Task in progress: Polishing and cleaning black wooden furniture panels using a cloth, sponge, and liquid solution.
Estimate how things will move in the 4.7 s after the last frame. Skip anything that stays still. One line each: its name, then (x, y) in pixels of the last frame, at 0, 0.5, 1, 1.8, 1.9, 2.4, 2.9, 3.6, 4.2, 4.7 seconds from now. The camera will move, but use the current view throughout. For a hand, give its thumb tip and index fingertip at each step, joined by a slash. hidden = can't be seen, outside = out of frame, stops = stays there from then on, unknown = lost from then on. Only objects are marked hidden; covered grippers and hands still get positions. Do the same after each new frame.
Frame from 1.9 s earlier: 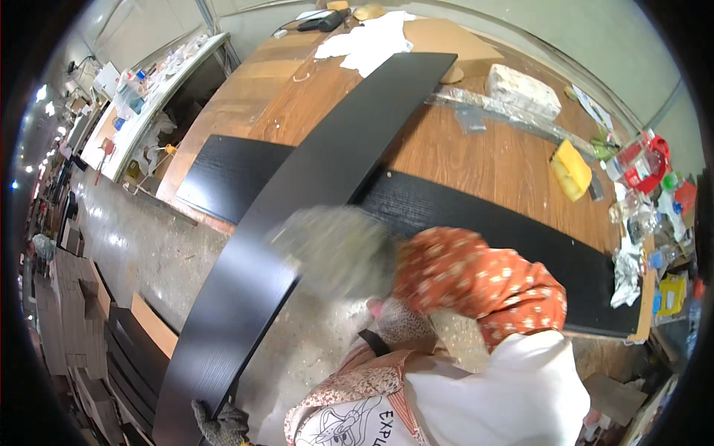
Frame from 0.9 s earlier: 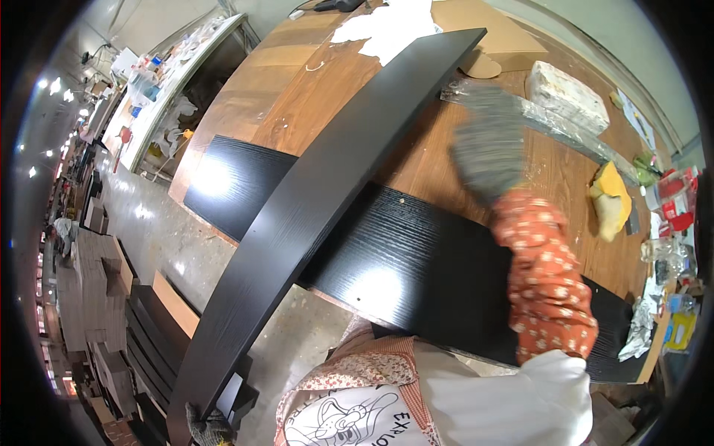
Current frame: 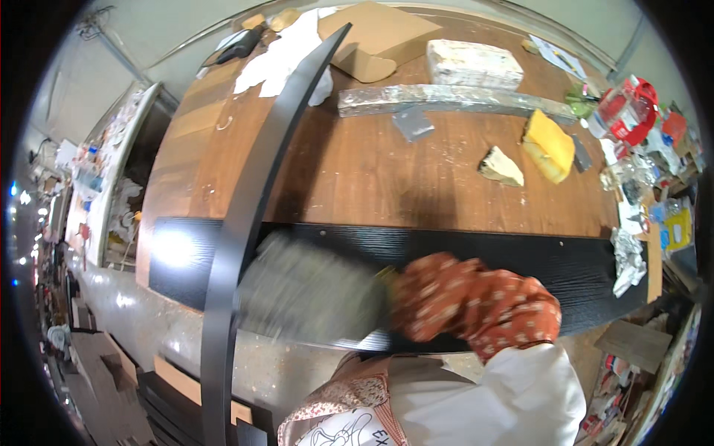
long black wooden panel: (236, 240) (209, 279) (212, 256) (296, 185) (273, 203) (316, 269) (313, 316) (338, 258) stops
stained white cleaning cloth: (628, 260) (628, 260) (628, 260) (628, 260) (628, 260) (610, 197) (331, 208) (368, 55) (367, 81) (361, 78)
left hand: outside outside (228, 425)/(207, 393) (276, 417)/(260, 396) (276, 418)/(255, 397) outside/(287, 432) outside/(294, 436) outside/(308, 441) outside/(316, 445) outside
right hand: (274, 300)/(251, 292) (208, 352)/(206, 349) (214, 348)/(215, 344) (529, 141)/(533, 142) (585, 190)/(596, 177) (623, 183)/(623, 169) (291, 313)/(265, 288) (368, 53)/(362, 33) (383, 93)/(368, 76) (383, 91)/(369, 67)

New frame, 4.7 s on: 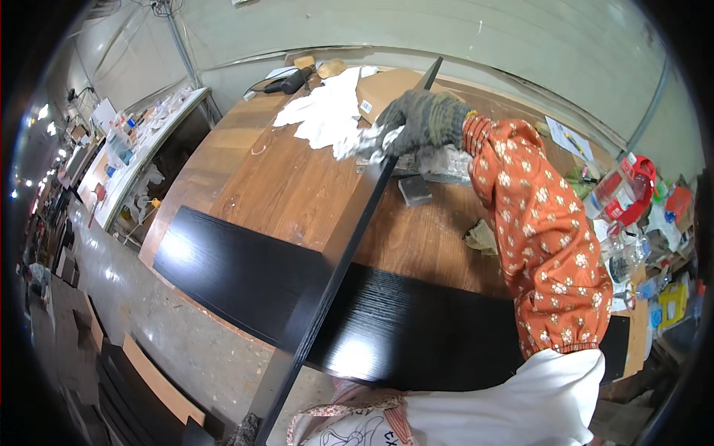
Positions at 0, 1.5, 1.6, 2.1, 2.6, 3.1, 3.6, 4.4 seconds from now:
long black wooden panel: (332, 273) (331, 276) (328, 275) (332, 273) (329, 271) (353, 206) (293, 367) (255, 409)
stained white cleaning cloth: (374, 143) (374, 147) (380, 131) (365, 160) (379, 141) (298, 244) (469, 129) hidden
left hand: outside/(258, 420) outside/(258, 419) outside/(258, 418) outside/(258, 416) outside/(256, 416) (259, 443)/(251, 411) (285, 440)/(268, 408) outside/(269, 430)
right hand: (393, 155)/(389, 134) (381, 171)/(378, 149) (394, 142)/(393, 126) (387, 158)/(379, 139) (387, 149)/(384, 133) (313, 282)/(291, 267) (465, 107)/(474, 77) (348, 253)/(331, 222)

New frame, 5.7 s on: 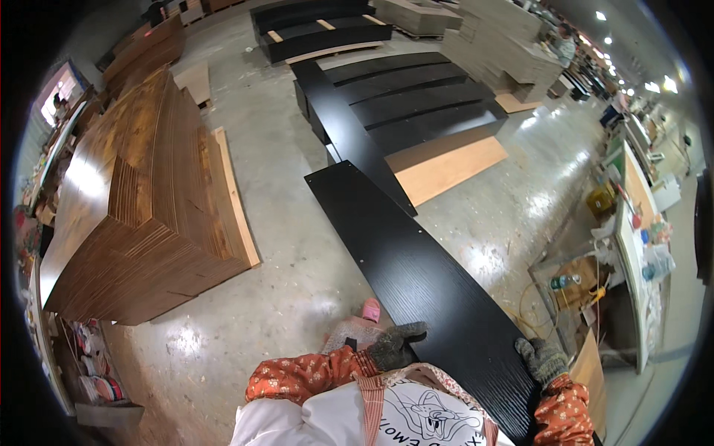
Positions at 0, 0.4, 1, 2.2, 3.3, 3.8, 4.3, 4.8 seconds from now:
long black wooden panel: (441, 301) (432, 250) (367, 186) (324, 107) (395, 184) stops
left hand: (430, 328)/(438, 336) (397, 243)/(409, 246) (319, 154)/(322, 161) (306, 93)/(308, 97) (309, 131)/(307, 134) (305, 156)/(304, 155) (382, 203)/(377, 198) (460, 313)/(460, 306)
right hand: (519, 341)/(527, 347) (491, 235)/(505, 245) (402, 143)/(422, 161) (345, 92)/(356, 101) (329, 168)/(326, 181) (307, 238)/(304, 250) (296, 265)/(292, 270) (332, 377)/(324, 376)

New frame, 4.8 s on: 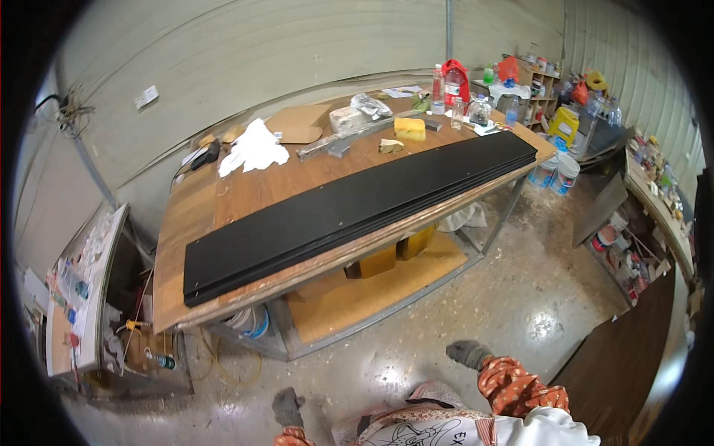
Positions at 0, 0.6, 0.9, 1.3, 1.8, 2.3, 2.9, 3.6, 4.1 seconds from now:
stained white cleaning cloth: (370, 107) (370, 107) (370, 107) (372, 108) (328, 95) (300, 147) (311, 240) (346, 294) (307, 281)
small clear bottle with white cap: (457, 114) (457, 114) (450, 114) (451, 120) (402, 107) (281, 191) (290, 223) (300, 279) (297, 277)
left hand: (296, 394)/(295, 400) (367, 184)/(365, 175) (369, 140)/(368, 133) (362, 108)/(361, 99) (313, 91)/(306, 86) (293, 149)/(283, 150) (311, 231)/(315, 256) (343, 293)/(356, 297) (311, 273)/(311, 291)
right hand: (447, 351)/(451, 350) (455, 127)/(463, 124) (446, 121)/(463, 108) (442, 129)/(450, 116) (406, 113)/(399, 107) (289, 208)/(283, 214) (296, 225)/(296, 241) (306, 277)/(309, 293) (300, 275)/(304, 289)

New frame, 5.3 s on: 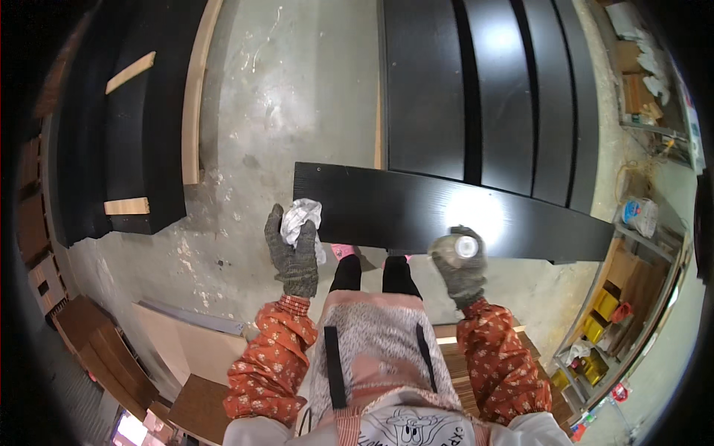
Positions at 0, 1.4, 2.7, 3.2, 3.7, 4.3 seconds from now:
stained white cleaning cloth: (302, 223) (302, 228) (389, 170) (250, 173) (302, 252) (369, 211)
small clear bottle with white cap: (457, 252) (509, 282) (499, 305) (506, 318) (485, 288) (495, 310)
left hand: (308, 223)/(277, 208) (333, 262)/(343, 236) (427, 224)/(438, 181) (263, 164)/(263, 150) (281, 264)/(288, 249) (405, 240)/(399, 214)
right hand: (433, 252)/(458, 229) (485, 291)/(487, 271) (460, 287)/(467, 263) (503, 286)/(493, 276) (462, 285)/(487, 251) (471, 291)/(517, 274)

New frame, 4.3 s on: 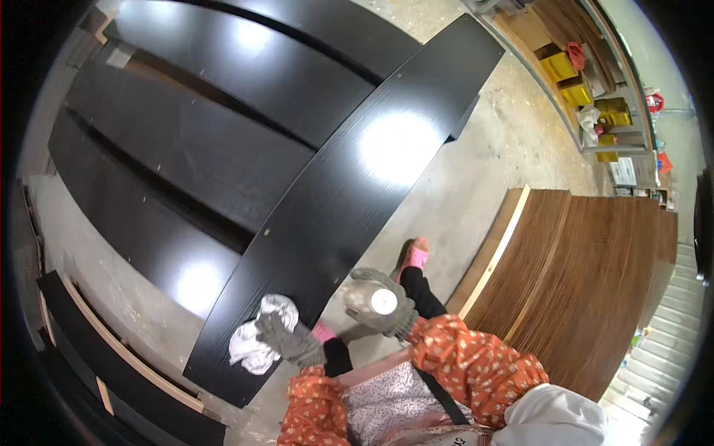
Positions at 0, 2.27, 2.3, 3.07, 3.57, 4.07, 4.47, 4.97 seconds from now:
stained white cleaning cloth: (262, 334) (639, 38) (648, 52) (671, 148) (666, 102) (660, 102) (669, 95) hidden
small clear bottle with white cap: (370, 300) (670, 150) (671, 153) (672, 200) (675, 188) (677, 188) (678, 142) (673, 103)
left hand: (292, 320)/(270, 313) (636, 43)/(643, 47) (646, 63)/(651, 64) (670, 162)/(672, 160) (665, 107)/(661, 100) (658, 115)/(659, 111) unknown
right hand: (350, 308)/(356, 272) (665, 131)/(666, 142) (666, 136)/(668, 148) (668, 186)/(671, 193) (673, 180)/(674, 188) (675, 185)/(678, 188) (677, 147)/(681, 140) (673, 109)/(675, 102)

